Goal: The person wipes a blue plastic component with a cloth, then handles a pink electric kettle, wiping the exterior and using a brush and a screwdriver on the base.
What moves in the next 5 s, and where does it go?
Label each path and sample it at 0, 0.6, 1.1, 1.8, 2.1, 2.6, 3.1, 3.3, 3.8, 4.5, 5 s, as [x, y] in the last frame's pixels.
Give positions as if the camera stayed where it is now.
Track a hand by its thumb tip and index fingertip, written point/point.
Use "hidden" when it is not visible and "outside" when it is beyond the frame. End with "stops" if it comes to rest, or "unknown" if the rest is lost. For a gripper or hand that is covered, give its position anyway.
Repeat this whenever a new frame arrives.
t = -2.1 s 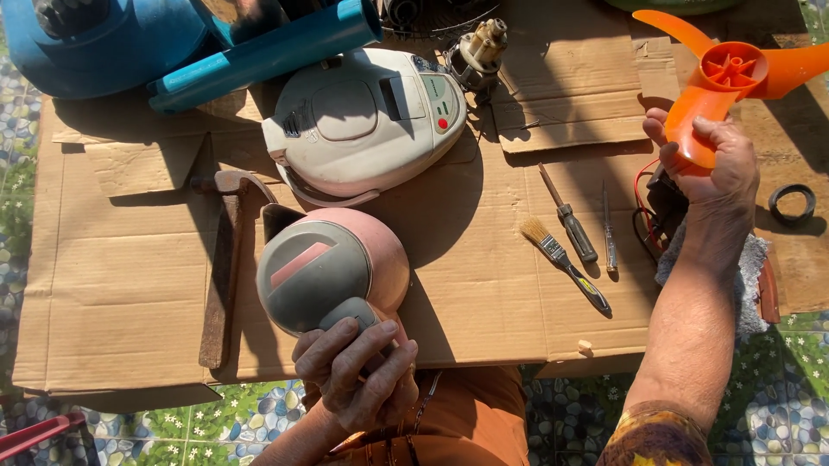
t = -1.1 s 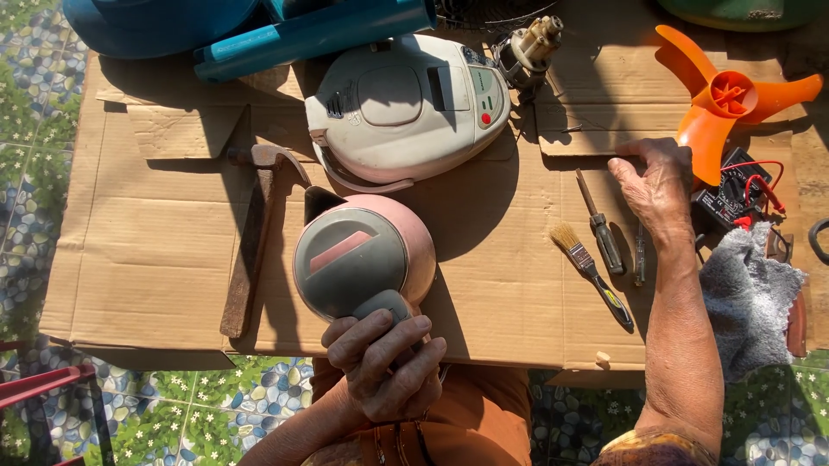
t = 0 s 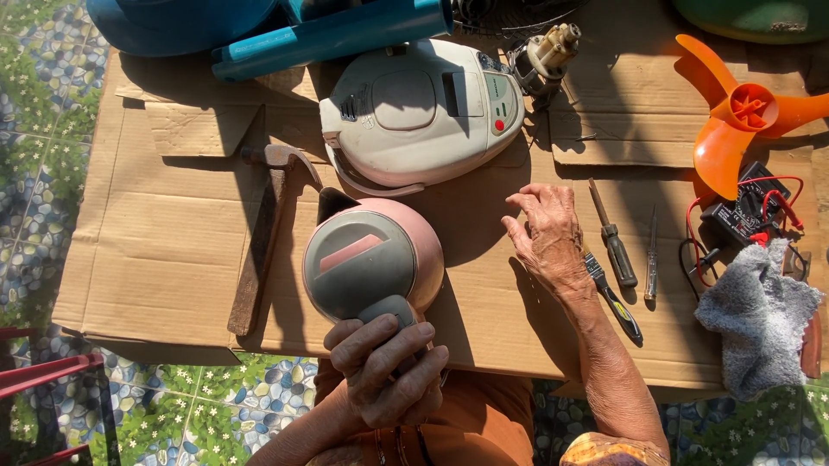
pink electric kettle: [372, 264] [355, 255] [356, 257] [351, 258] [351, 260] [352, 262] [351, 264] [349, 264] [340, 267] [335, 273] [342, 268]
small electric motor: [544, 61] [544, 61] [544, 61] [542, 60] [542, 61] [570, 77] [569, 75] [571, 77] [587, 68] [604, 52] [613, 49]
left hand: [423, 369]/[443, 357] [367, 362]/[397, 360] [372, 365]/[402, 361] [369, 366]/[396, 362] [370, 364]/[395, 362] [368, 367]/[396, 365] [367, 369]/[396, 368] [368, 366]/[395, 370] [363, 368]/[386, 376] [350, 384]/[381, 379] [360, 377]/[388, 370]
right hand: [506, 219]/[510, 202] [606, 223]/[619, 210] [551, 115]/[566, 106] [535, 105]/[563, 104] [542, 108]/[563, 106] [588, 113]/[614, 104] [604, 98]/[619, 88] [599, 97]/[619, 87] [608, 101]/[621, 89] [613, 83]/[623, 88] [638, 107]/[652, 97]

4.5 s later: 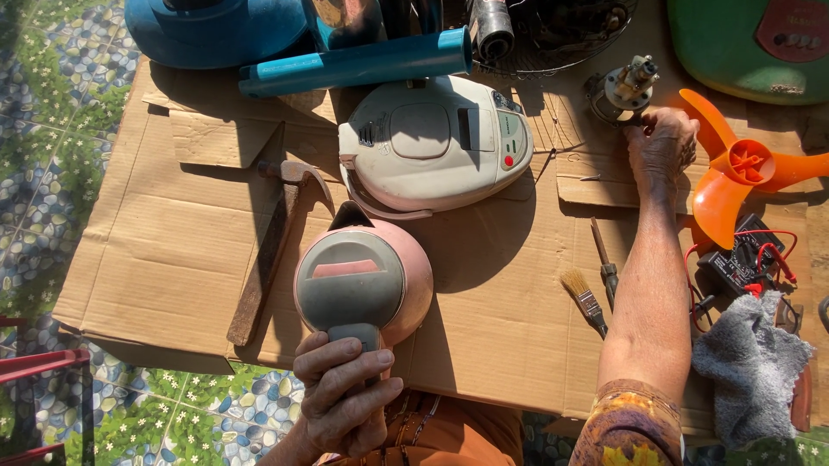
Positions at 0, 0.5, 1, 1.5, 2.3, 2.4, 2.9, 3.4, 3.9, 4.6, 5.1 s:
pink electric kettle: [363, 281] [371, 276] [395, 270] [389, 272] [500, 273] [492, 275] [482, 276] [506, 272] stops
small electric motor: [622, 92] [638, 98] stops
gray fluffy cloth: [754, 362] [754, 362] [754, 362] [754, 362] [754, 362] [754, 362] [754, 362] [777, 371] outside [587, 399] [582, 389]
left hand: [367, 393]/[398, 390] [377, 386]/[404, 382] [388, 395]/[328, 384] [404, 378]/[337, 354] [437, 348]/[427, 315] [422, 346]/[418, 316] [396, 337]/[398, 318] [429, 449]/[405, 412] outside/[601, 421] [562, 436]/[584, 374] [560, 396]/[576, 371]
right hand: [628, 122]/[637, 127] [652, 146]/[666, 137] [501, 332]/[505, 308] [559, 307]/[571, 296] [604, 325]/[602, 315] [604, 325]/[599, 314] [619, 299]/[627, 289] [770, 341]/[789, 344] outside [599, 405]/[624, 387] [597, 401]/[605, 384]

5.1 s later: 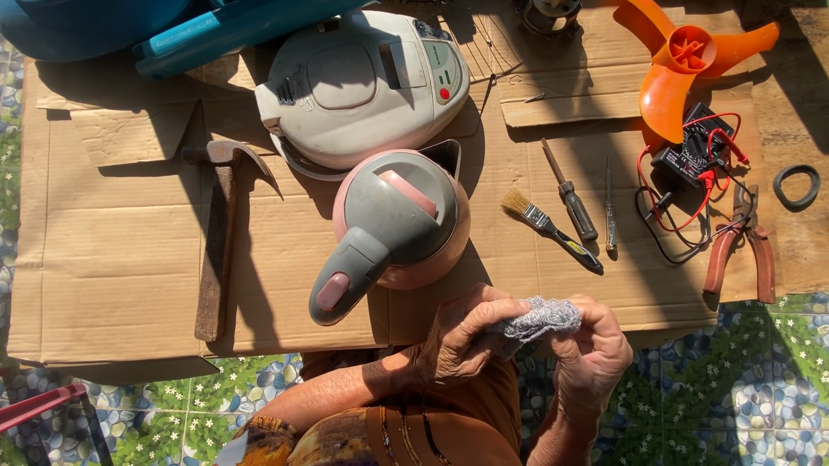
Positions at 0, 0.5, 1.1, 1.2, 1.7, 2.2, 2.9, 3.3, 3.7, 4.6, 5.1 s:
gray fluffy cloth: [538, 321] [576, 299] [641, 244] [640, 241] [673, 293] [649, 237] [741, 181] [662, 202] stops
black-handled paintbrush: [551, 229] [551, 229] [551, 229] [551, 229] [551, 229] [551, 229] [551, 229] [551, 229] [553, 237] [553, 191] [441, 229]
left hand: [515, 333]/[522, 306] [527, 360]/[537, 296] [373, 315]/[366, 285] [374, 294]/[370, 272] [376, 272]/[368, 260] [377, 274]/[369, 262] [381, 275]/[371, 263] [381, 288]/[373, 267] [378, 290]/[376, 266] [384, 284]/[359, 248] [352, 307]/[334, 268]
right hand: [554, 329]/[562, 311] [572, 316]/[612, 292] [655, 271]/[665, 249] [649, 260]/[656, 241] [620, 215]/[625, 213] [636, 224]/[666, 212] [733, 208]/[768, 202] [579, 243]/[588, 230] [570, 249]/[579, 248] [581, 219]/[588, 205] [525, 232]/[537, 213]

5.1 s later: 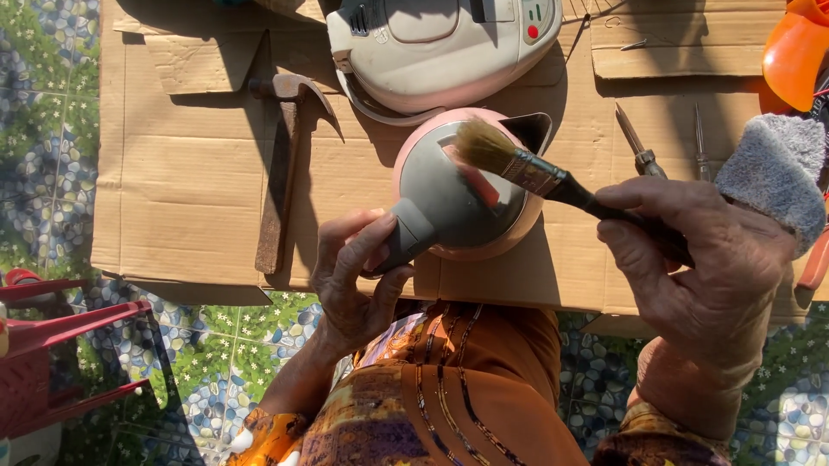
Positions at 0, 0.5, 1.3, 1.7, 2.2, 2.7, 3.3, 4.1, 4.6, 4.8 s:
pink electric kettle: [468, 185] [441, 196] [447, 198] [447, 198] [454, 201] [453, 191] [469, 186] [479, 173] [500, 162] [514, 159]
black-handled paintbrush: [563, 188] [608, 175] [619, 173] [639, 164] stops
black-handled screwdriver: [644, 158] [644, 158] [644, 158] [645, 155] [683, 157] hidden hidden [649, 251] [615, 242] [625, 223]
left hand: [401, 267]/[386, 224] [349, 266]/[338, 225] [340, 267]/[330, 226] [339, 266]/[329, 226] [345, 270]/[336, 228] [342, 257]/[330, 213] [354, 255]/[335, 209] [372, 237]/[357, 195] [399, 234]/[382, 190] [424, 224]/[409, 179]
right hand: [604, 207]/[623, 187] [630, 189]/[629, 180] [638, 189]/[650, 180] [658, 168]/[667, 156] [686, 181]/[690, 177] unknown

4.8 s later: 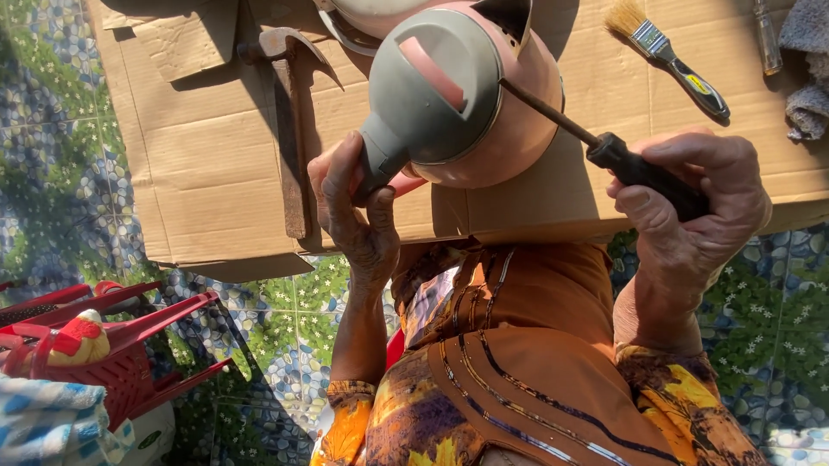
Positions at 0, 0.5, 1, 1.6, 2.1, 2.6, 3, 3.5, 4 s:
pink electric kettle: [464, 97] [487, 98] [477, 103] [386, 98] [343, 135] [351, 133] [398, 83] [504, 34] [585, 36]
black-handled screwdriver: [606, 150] [665, 137] [689, 115] [675, 147] [597, 141] [566, 143] [624, 143] [774, 171] [657, 182]
left hand: [380, 190]/[354, 144] [412, 184]/[365, 138] [434, 169]/[391, 135] [325, 130]/[281, 91] [233, 188]/[227, 165] [249, 188]/[230, 156] [341, 142]/[282, 83] [474, 47]/outside outside
right hand: [621, 183]/[659, 153] [668, 183]/[709, 150] [699, 166]/[734, 152] [751, 198]/[757, 170] [656, 169]/[675, 152] [632, 170]/[643, 157] [721, 170]/[717, 160] outside/[797, 228] [767, 189]/[768, 187]

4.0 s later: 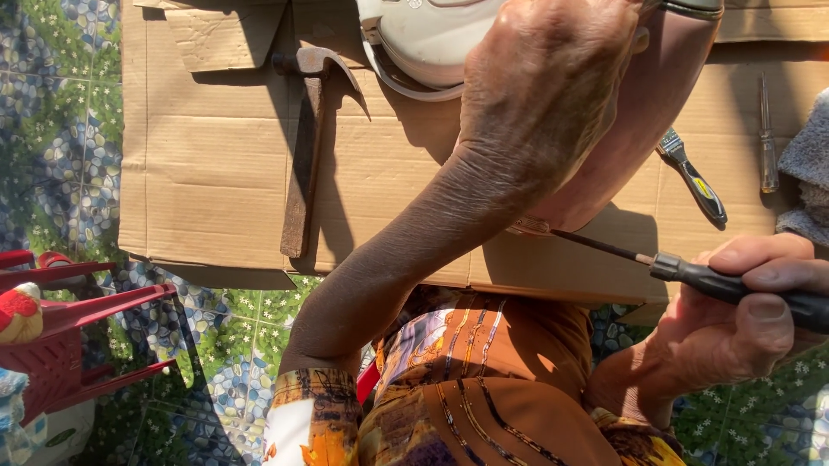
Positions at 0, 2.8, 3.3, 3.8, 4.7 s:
pink electric kettle: [622, 129] [600, 155] [578, 176] [561, 162] [554, 160]
black-handled screwdriver: [666, 267] [720, 230] [712, 267] [702, 312] [710, 324]
left hand: [588, 37]/[621, 18] [778, 62]/[778, 7] [700, 47]/[670, 65] [666, 30]/[639, 9] [664, 31]/[636, 3]
right hand: [766, 294]/[762, 289] [822, 248]/[804, 232] unknown

